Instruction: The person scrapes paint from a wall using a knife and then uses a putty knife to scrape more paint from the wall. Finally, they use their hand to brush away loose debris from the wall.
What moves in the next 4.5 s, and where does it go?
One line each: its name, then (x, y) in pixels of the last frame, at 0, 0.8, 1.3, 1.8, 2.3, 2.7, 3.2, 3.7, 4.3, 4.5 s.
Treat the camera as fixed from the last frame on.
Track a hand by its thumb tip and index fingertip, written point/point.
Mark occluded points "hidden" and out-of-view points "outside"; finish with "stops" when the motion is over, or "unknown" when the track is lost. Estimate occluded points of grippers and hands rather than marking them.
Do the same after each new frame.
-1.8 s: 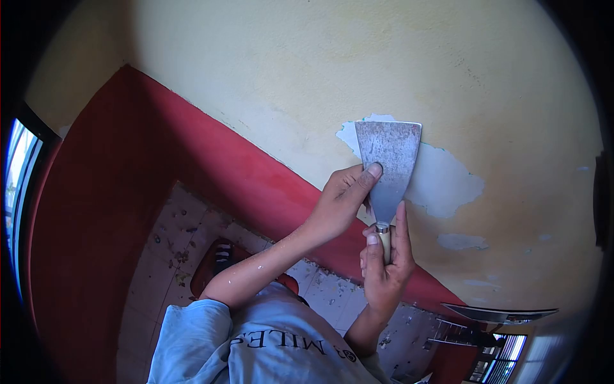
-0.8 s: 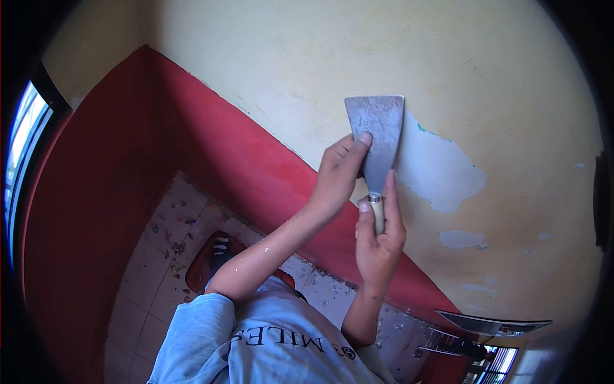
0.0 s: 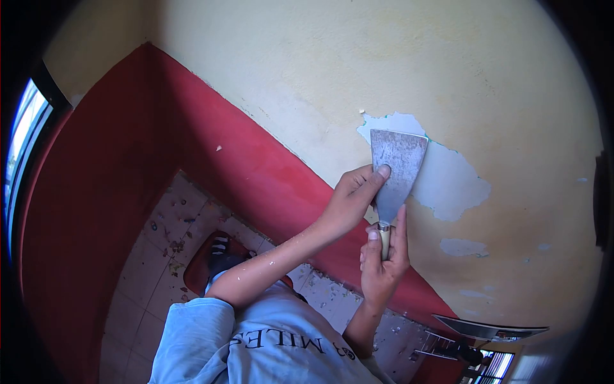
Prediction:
metal putty knife: (394, 179) (377, 152) (376, 164) (380, 158) (379, 161) (378, 172) (370, 140) (385, 173) (387, 168) (389, 158)
left hand: (382, 165)/(389, 185) (363, 139)/(375, 163) (368, 152)/(373, 165) (372, 146)/(379, 162) (374, 147)/(379, 168) (373, 152)/(380, 171) (364, 123)/(374, 147) (377, 157)/(383, 168) (381, 149)/(389, 161) (381, 146)/(387, 161)
right hand: (374, 229)/(395, 206) (357, 212)/(379, 186) (341, 218)/(372, 195) (346, 212)/(379, 189) (348, 219)/(375, 196) (349, 220)/(378, 195) (339, 202)/(366, 179) (350, 222)/(382, 199) (355, 219)/(385, 195) (356, 217)/(388, 190)

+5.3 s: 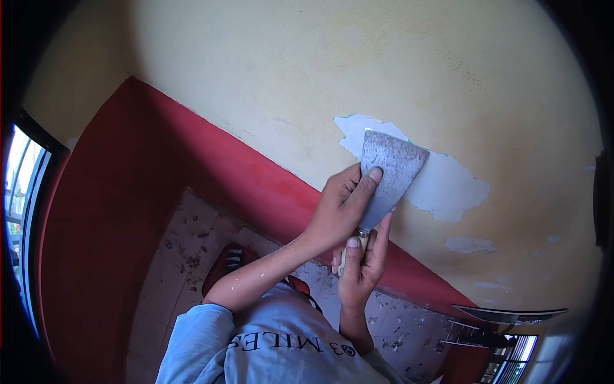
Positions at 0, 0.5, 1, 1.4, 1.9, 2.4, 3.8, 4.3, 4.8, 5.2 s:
metal putty knife: (385, 183) (392, 175) (379, 183) (377, 181) (376, 171) (369, 176) (389, 169) (386, 188) (371, 155) (379, 209)
left hand: (375, 169)/(385, 184) (382, 162)/(391, 176) (371, 168)/(382, 180) (361, 161)/(375, 175) (362, 160)/(378, 174) (357, 156)/(369, 174) (378, 153)/(391, 172) (375, 168)/(384, 188) (359, 134)/(377, 155) (368, 198)/(378, 214)
right hand: (352, 240)/(383, 214) (360, 237)/(392, 208) (353, 241)/(381, 211) (354, 240)/(383, 210) (354, 238)/(380, 207) (349, 235)/(377, 203) (356, 237)/(392, 203) (361, 246)/(391, 213) (350, 224)/(381, 186) (368, 258)/(387, 232)

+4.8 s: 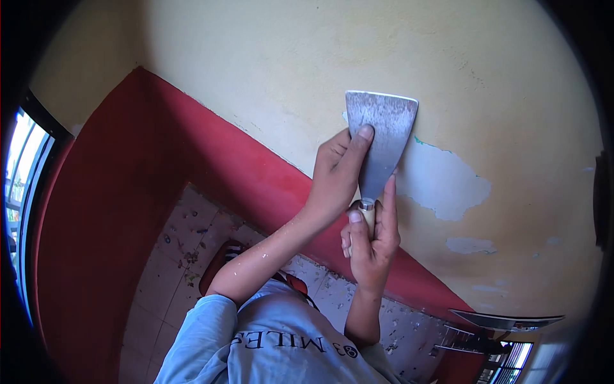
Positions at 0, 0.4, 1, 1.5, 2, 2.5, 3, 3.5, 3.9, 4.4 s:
metal putty knife: (378, 150) (383, 205) (374, 173) (395, 220) (455, 275) (460, 286) (445, 275) (434, 277) (414, 267) (452, 265)
left hand: (368, 127)/(385, 149) (373, 193)/(382, 210) (358, 155)/(379, 175) (311, 140)/(303, 126) (449, 223)/(476, 204) (473, 203)/(502, 176) (388, 241)/(410, 232) (410, 203)/(414, 178) (453, 225)/(471, 218) (453, 228)/(463, 219)
right hand: (356, 217)/(386, 181) (371, 254)/(390, 229) (375, 233)/(392, 200) (386, 260)/(397, 240) (431, 303)/(440, 284) (436, 308)/(439, 298) (426, 300)/(424, 285) (416, 301)/(418, 287) (404, 291)/(405, 279) (443, 293)/(453, 280)

